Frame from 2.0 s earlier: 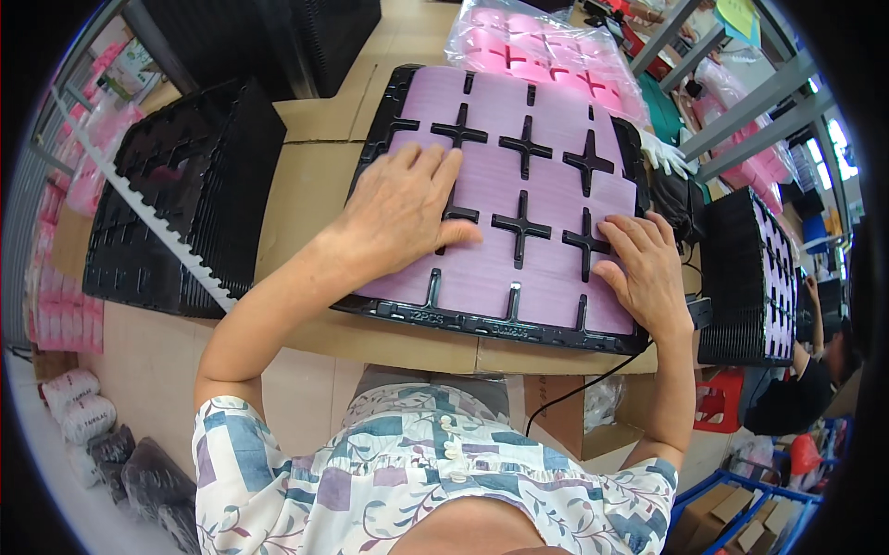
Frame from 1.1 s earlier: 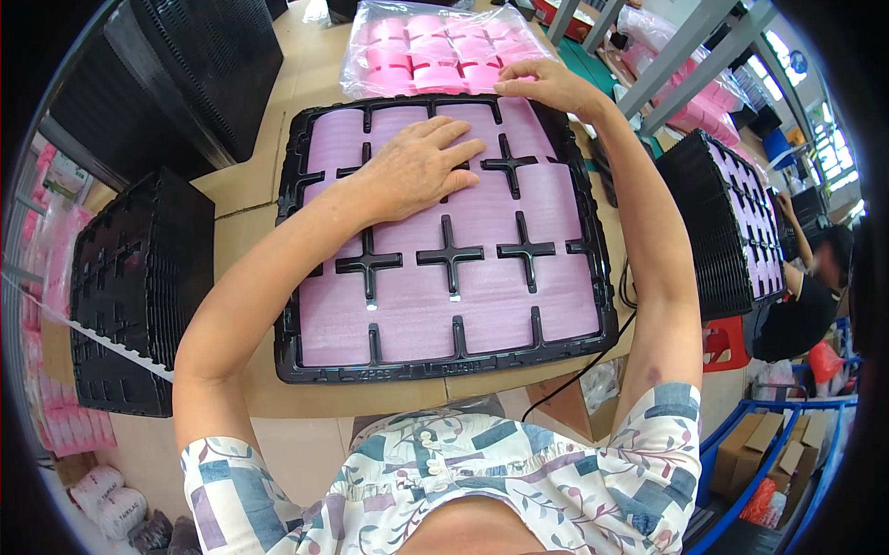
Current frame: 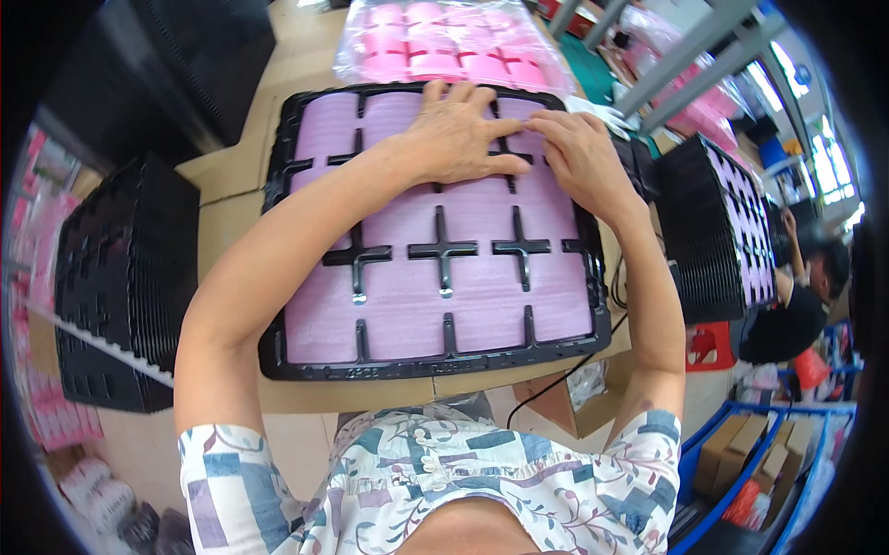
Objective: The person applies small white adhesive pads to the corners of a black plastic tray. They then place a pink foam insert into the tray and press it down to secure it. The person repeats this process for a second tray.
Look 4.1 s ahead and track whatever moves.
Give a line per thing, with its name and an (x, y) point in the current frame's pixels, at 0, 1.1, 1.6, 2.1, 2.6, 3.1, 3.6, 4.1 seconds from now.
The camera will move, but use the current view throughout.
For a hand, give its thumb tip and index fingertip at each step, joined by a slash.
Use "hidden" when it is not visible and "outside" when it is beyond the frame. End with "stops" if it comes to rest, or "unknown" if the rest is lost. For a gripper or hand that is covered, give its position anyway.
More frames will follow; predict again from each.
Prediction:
black plastic tray: (439, 225) (439, 225) (439, 225) (439, 225) (434, 220) (587, 229) (730, 234) (754, 232)
pink foam insert: (439, 215) (439, 215) (439, 215) (439, 215) (438, 205) (616, 219) (733, 234) (757, 232)
left hand: (519, 169)/(519, 125) (353, 147)/(327, 110) (311, 137)/(313, 118) (328, 359)/(323, 316) (275, 312)/(272, 255) (284, 347)/(304, 215) (719, 230)/(685, 187) (652, 349)/(654, 293)
right hand: (548, 140)/(539, 125) (534, 137)/(542, 118) (554, 132)/(550, 110) (560, 358)/(581, 308) (606, 316)/(623, 280) (721, 374)/(719, 322) (780, 321)/(769, 313) (716, 270)/(736, 251)

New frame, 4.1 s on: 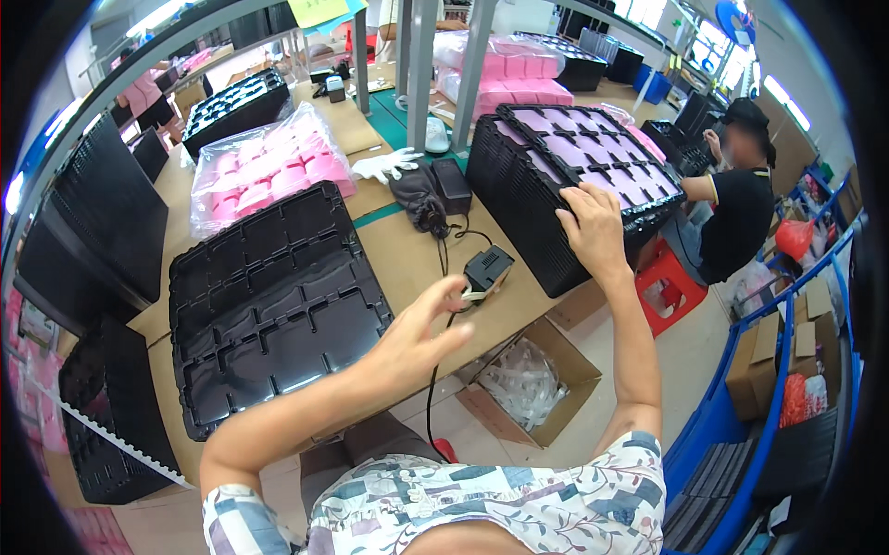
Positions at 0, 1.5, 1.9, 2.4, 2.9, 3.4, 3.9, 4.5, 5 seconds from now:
white strip of adhesive pads: (114, 441) (114, 441) (52, 436) (87, 484) (121, 479) (141, 471) (142, 456) (125, 462) (134, 449)
small white adhesive pad: hidden hidden hidden hidden hidden (223, 453) (225, 440) (215, 395) (220, 396)
left hand: (467, 331)/(461, 280) (104, 403)/(69, 413) (155, 436)/(143, 413) (137, 438)/(132, 431) (138, 415)/(135, 404) (205, 448)/(207, 438) (220, 447)/(225, 442) (209, 446)/(209, 441) (215, 446)/(217, 441)
right hand: (559, 218)/(568, 186) (559, 210)/(566, 183) (257, 459)/(239, 449) (210, 484)/(191, 464) (213, 454)/(209, 440) (218, 420)/(210, 408) (236, 442)/(241, 439) (217, 395)/(224, 388) (213, 389)/(219, 376)

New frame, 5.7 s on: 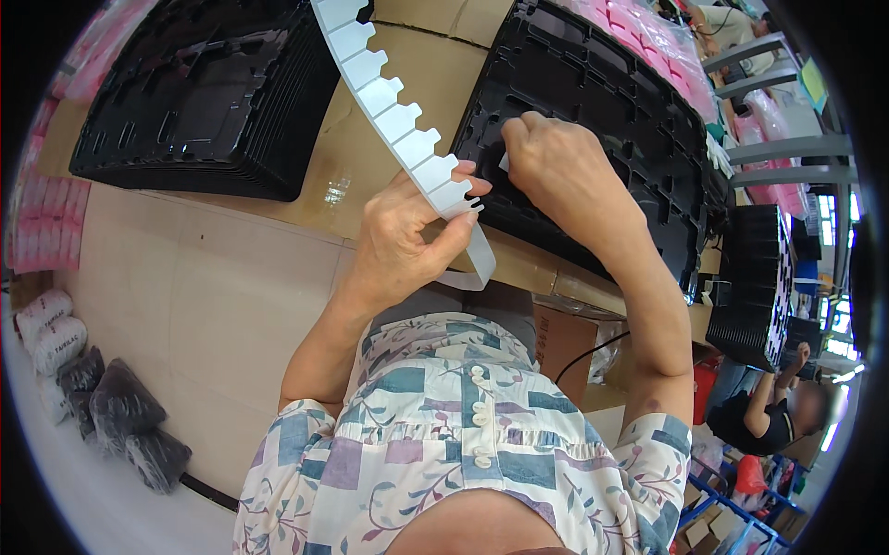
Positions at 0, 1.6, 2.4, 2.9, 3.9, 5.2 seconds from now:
white strip of adhesive pads: (389, 118) (418, 96) (401, 67) (410, 74) (421, 49) (519, 67)
small white adhesive pad: (460, 207) (520, 195) (545, 25) (542, 25) (599, 139) hidden
small white adhesive pad: hidden hidden hidden hidden (529, 155) (600, 179)
left hand: (463, 214)/(472, 213) (509, 169)/(508, 190) (529, 201)/(521, 198) (529, 203)/(526, 198) (532, 162)/(531, 144) (593, 163)/(608, 170)
right hand: (520, 157)/(530, 150) (538, 207)/(547, 212) (548, 19)/(556, 23) (547, 21)/(553, 17) (592, 125)/(570, 123) (610, 192)/(620, 194)

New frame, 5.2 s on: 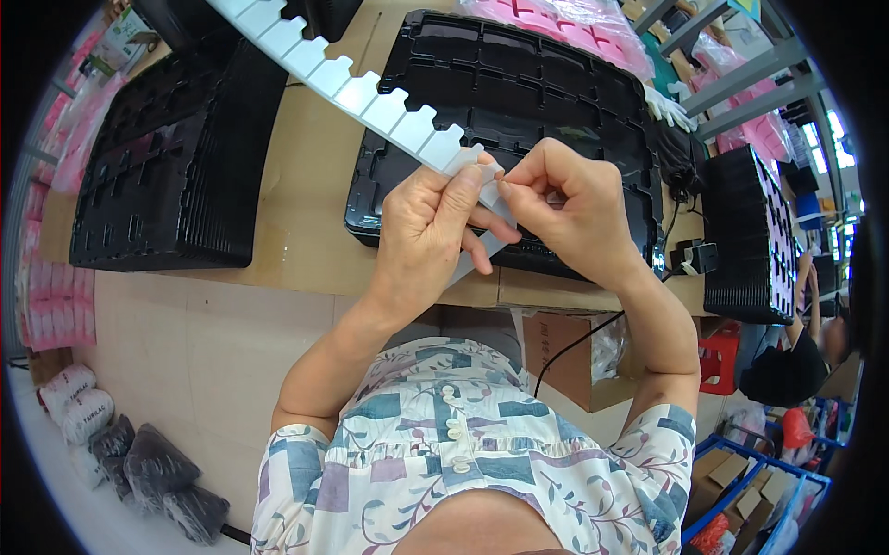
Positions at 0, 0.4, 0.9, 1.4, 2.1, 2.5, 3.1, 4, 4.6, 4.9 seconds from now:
white strip of adhesive pads: (372, 104) (382, 92) (341, 113) (312, 120) (315, 131) (329, 122) (376, 104) (391, 115) (381, 104) (392, 97)
small white adhesive pad: (492, 180) (522, 190) (594, 136) (623, 94) (615, 96) (658, 92) hidden hidden hidden hidden
small white adhesive pad: hidden hidden hidden (415, 202) (427, 216) (415, 193) (500, 202) (592, 223) (627, 234) (626, 232)
left hand: (470, 168)/(499, 168) (517, 206)/(496, 146) (498, 251)/(498, 207) (458, 230)/(464, 210) (468, 237)/(474, 218) (462, 225)/(449, 169) (512, 233)/(493, 156) (492, 234)/(501, 235) (484, 201)/(491, 208) (486, 200)/(493, 206)
right hand: (510, 189)/(522, 189) (534, 190)/(541, 191) (617, 129)/(608, 137) (628, 88)/(634, 89) (618, 91)/(624, 89) (666, 93)/(665, 99) (521, 202)/(520, 194) (659, 211)/(663, 216) (634, 225)/(638, 223) (633, 227)/(643, 222)

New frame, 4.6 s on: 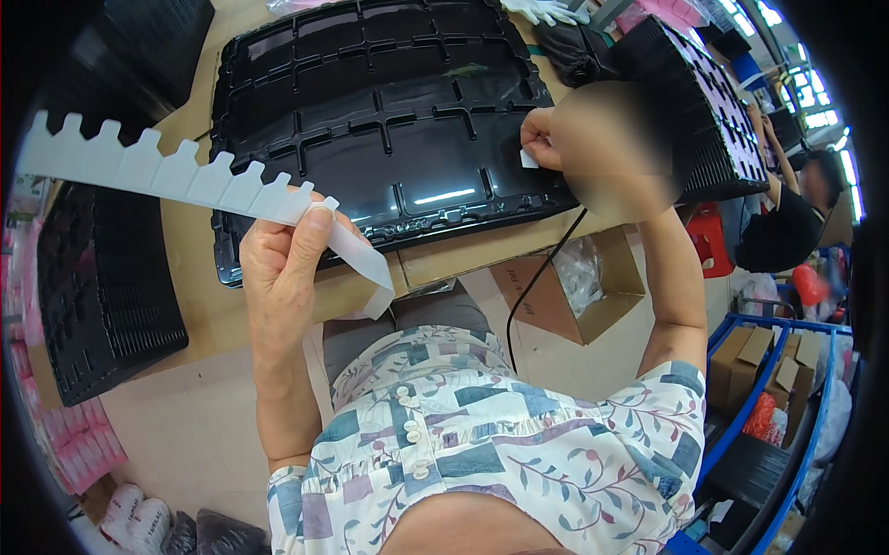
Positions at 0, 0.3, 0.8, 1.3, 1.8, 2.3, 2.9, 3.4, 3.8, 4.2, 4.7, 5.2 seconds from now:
white strip of adhesive pads: (181, 178) (188, 164) (147, 244) (62, 288) stops
small white adhesive pad: (529, 158) (526, 157) (627, 151) hidden hidden hidden hidden hidden hidden hidden hidden hidden
pink foam insert: hidden hidden hidden hidden outside outside outside outside outside (368, 28) (369, 58) (381, 103)
left hand: (316, 209)/(334, 208) (317, 206)/(336, 206) (229, 252)/(224, 225) outside (347, 8)/outside (342, 17)/(331, 10) outside outside outside (285, 98)/(269, 56) (260, 131)/(260, 116) (250, 190)/(255, 179)
right hand: (534, 146)/(538, 142) (532, 148)/(541, 139) (641, 139)/(629, 150) (608, 264)/(620, 264) (660, 227)/(653, 236) (389, 1)/outside outside outside (349, 54)/(331, 18) (543, 25)/(517, 26) (541, 72)/(544, 79) (556, 149)/(574, 161)

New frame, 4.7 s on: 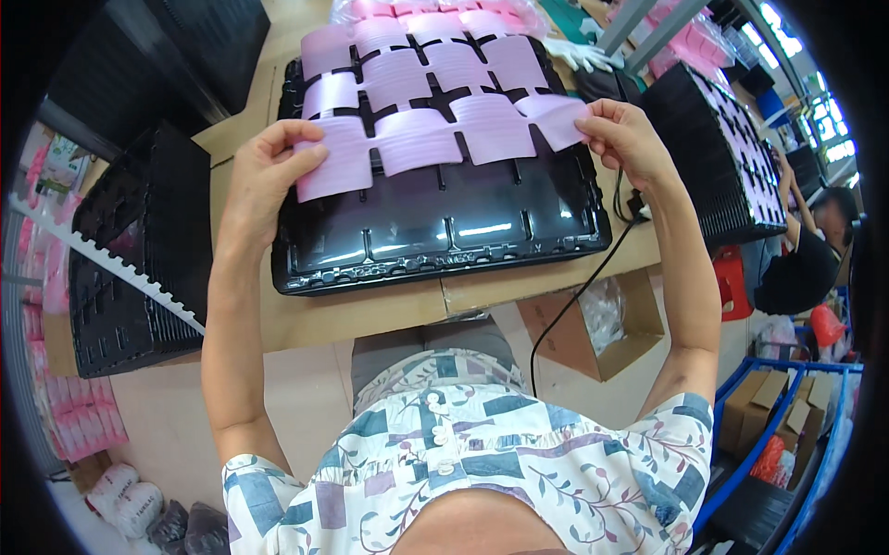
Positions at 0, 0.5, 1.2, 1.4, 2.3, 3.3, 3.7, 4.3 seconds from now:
pink foam insert: (424, 94) (434, 140) (430, 146) (427, 149) (421, 164) (430, 137) stops
left hand: (322, 153)/(322, 139) (308, 206)/(313, 197) (300, 214)/(303, 186) (297, 213)/(300, 190) (311, 227)/(311, 195) (359, 308)/(318, 218) (388, 311)/(370, 227) (367, 106)/(337, 89)
right hand: (578, 120)/(581, 126) (589, 193)/(604, 206) (578, 209)/(598, 221) (578, 206)/(600, 215) (599, 213)/(618, 225) (556, 283)/(576, 210) (540, 277)/(557, 195) (537, 149)/(541, 122)

